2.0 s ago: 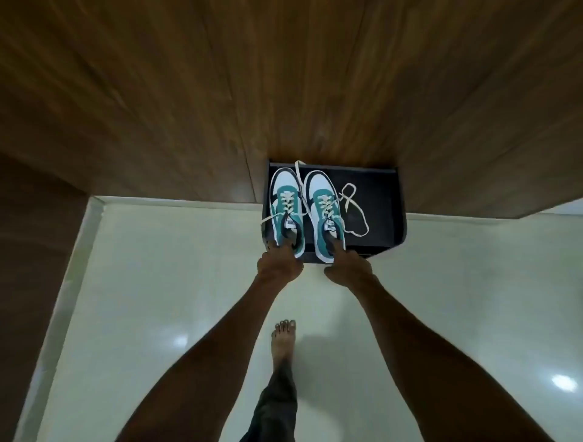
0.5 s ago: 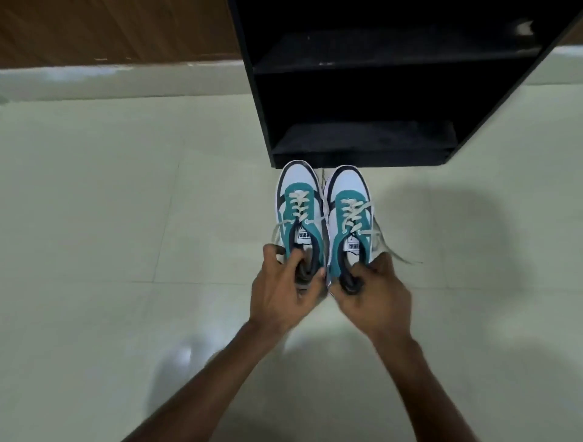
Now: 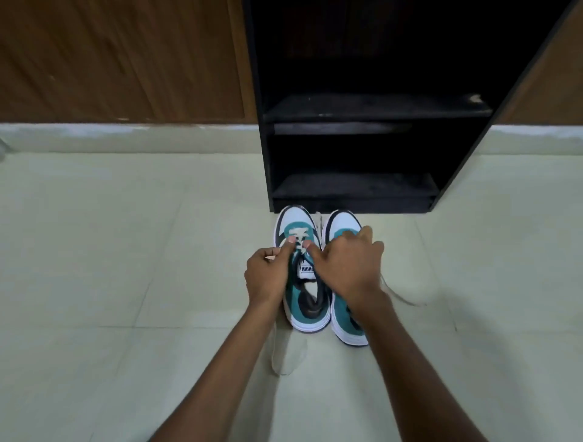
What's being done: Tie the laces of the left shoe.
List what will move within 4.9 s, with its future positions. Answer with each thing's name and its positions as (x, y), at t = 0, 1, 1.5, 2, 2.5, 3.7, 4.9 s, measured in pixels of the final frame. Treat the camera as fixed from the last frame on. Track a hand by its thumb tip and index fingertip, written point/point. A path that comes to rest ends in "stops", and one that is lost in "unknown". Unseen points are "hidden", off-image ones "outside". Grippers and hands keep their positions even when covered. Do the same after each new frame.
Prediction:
teal and white sneaker: (303, 267) (305, 269) (304, 270) (305, 273) (304, 275) (304, 270) (288, 271)
left hand: (294, 237)/(288, 254) (309, 220)/(301, 216) (316, 232)/(316, 216) (295, 224)/(290, 231) (311, 211)/(304, 232) (274, 247)/(280, 258) (249, 246)/(258, 269)
right hand: (309, 238)/(333, 259) (308, 199)/(305, 215) (319, 191)/(317, 198) (296, 243)/(304, 229) (337, 203)/(346, 198) (330, 249)/(334, 260) (320, 223)/(319, 216)

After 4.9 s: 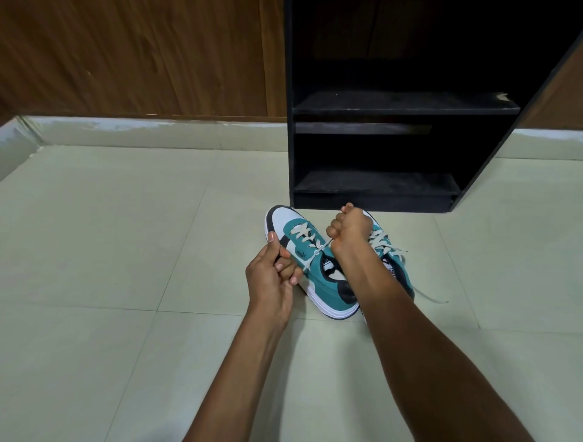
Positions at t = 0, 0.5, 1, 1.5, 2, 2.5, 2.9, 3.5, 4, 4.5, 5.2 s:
teal and white sneaker: (312, 262) (313, 271) (329, 297) (335, 298) (334, 297) (336, 297) (331, 295) (331, 294) (326, 289) (314, 283) (325, 288)
left hand: (275, 235)/(285, 257) (272, 231)/(272, 243) (315, 221)/(315, 224) (329, 222)/(321, 223) (333, 235)/(322, 233) (320, 240)/(310, 242) (314, 242)/(305, 239) (274, 231)/(282, 236) (259, 220)/(269, 225) (273, 215)/(277, 221) (282, 204)/(286, 218)
right hand: (342, 218)/(342, 210) (341, 204)/(338, 206) (338, 222)/(327, 218) (331, 231)/(333, 228) (336, 227)/(328, 234) (336, 235)/(340, 223) (319, 257)/(328, 244) (368, 251)/(362, 258) (364, 224)/(362, 228) (348, 260)/(344, 270) (348, 270)/(341, 283)

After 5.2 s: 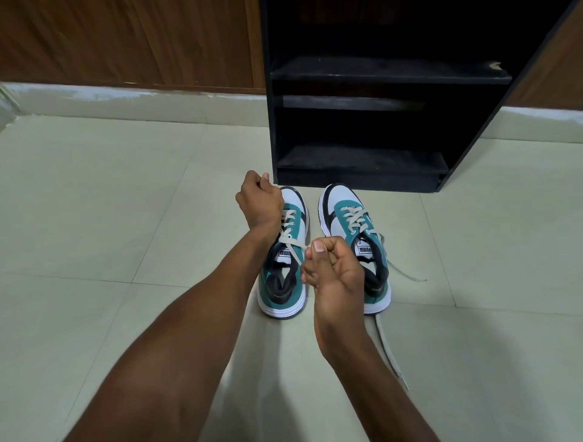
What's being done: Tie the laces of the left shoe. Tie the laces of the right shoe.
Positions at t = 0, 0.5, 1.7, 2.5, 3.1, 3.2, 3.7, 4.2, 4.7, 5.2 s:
teal and white sneaker: (358, 246) (358, 246) (386, 252) (384, 255) (387, 256) (389, 255) (386, 255) (389, 256) (372, 256) (372, 256)
left hand: (262, 177)/(265, 191) (304, 188)/(298, 196) (385, 171)/(406, 163) (384, 192)/(400, 184) (395, 208)/(393, 204) (397, 202)/(394, 207) (380, 202)/(386, 204) (381, 197)/(384, 198) (324, 227)/(321, 225) (338, 236)/(349, 227)
right hand: (318, 241)/(308, 253) (351, 244)/(361, 254) (402, 187)/(385, 188) (397, 185)/(385, 208) (405, 183)/(427, 193) (406, 179)/(417, 194) (381, 216)/(385, 212) (437, 176)/(440, 188) (428, 230)/(430, 237) (396, 234)/(387, 233)

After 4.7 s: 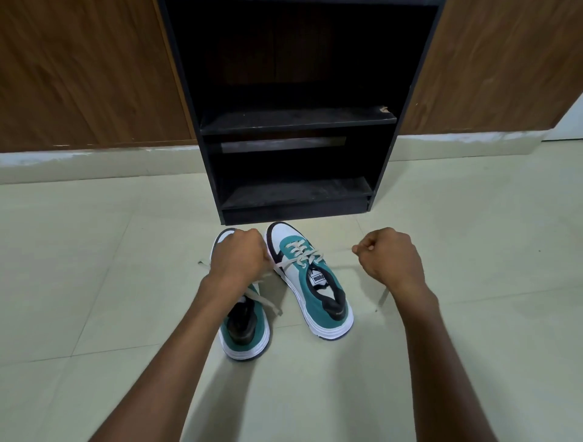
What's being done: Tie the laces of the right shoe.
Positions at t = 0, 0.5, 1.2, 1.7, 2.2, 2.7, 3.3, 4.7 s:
left hand: (269, 260)/(266, 258) (283, 265)/(293, 255) (294, 234)/(298, 257) (267, 231)/(283, 248) (275, 249)/(288, 271) (275, 247)/(287, 268) (299, 233)/(312, 239) (314, 237)/(298, 218)
right hand: (358, 247)/(361, 253) (333, 255)/(327, 255) (342, 232)/(336, 246) (331, 221)/(329, 232) (335, 221)/(330, 231) (338, 224)/(332, 233) (335, 224)/(320, 219) (316, 243)/(309, 234)

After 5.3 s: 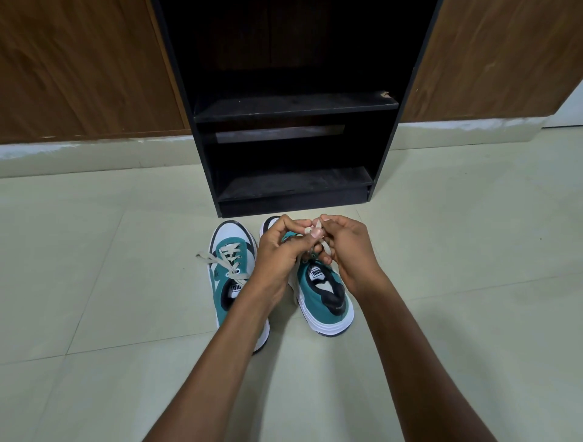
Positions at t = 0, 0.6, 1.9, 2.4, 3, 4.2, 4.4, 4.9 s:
left hand: (321, 234)/(309, 234) (313, 240)/(302, 242) (284, 234)/(288, 241) (284, 227)/(296, 228) (284, 242)/(295, 253) (280, 254)/(285, 233) (285, 264)/(281, 240) (303, 277)/(303, 263)
right hand: (324, 220)/(311, 226) (321, 217)/(328, 213) (361, 235)/(353, 241) (354, 228)/(344, 230) (332, 226)/(324, 227) (331, 217)/(326, 224) (318, 235)/(332, 256) (329, 231)/(327, 244)

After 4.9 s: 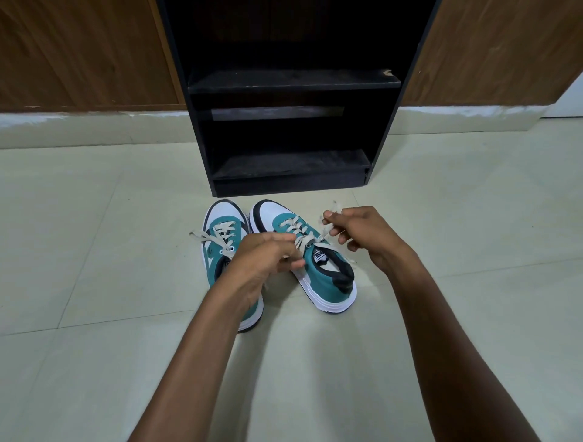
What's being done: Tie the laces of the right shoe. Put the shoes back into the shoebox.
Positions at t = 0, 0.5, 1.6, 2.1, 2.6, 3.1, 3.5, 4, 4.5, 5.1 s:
teal and white sneaker: (225, 258) (225, 258) (225, 258) (225, 258) (225, 258) (225, 258) (232, 262) (241, 243) (237, 164) outside
teal and white sneaker: (312, 256) (312, 257) (312, 262) (313, 261) (315, 261) (312, 264) (303, 263) (291, 239) (300, 151) outside
left hand: (299, 256)/(299, 242) (310, 224)/(309, 219) (295, 229)/(300, 234) (298, 229)/(304, 235) (304, 231)/(310, 239) (291, 231)/(287, 224) (268, 312)/(232, 278) (265, 291)/(253, 259) (261, 253)/(258, 207) outside
right hand: (326, 211)/(323, 224) (317, 231)/(316, 234) (317, 217)/(314, 231) (330, 216)/(328, 228) (327, 218)/(334, 228) (317, 240)/(320, 219) (299, 301)/(324, 272) (280, 292)/(296, 258) (299, 257)/(302, 215) outside

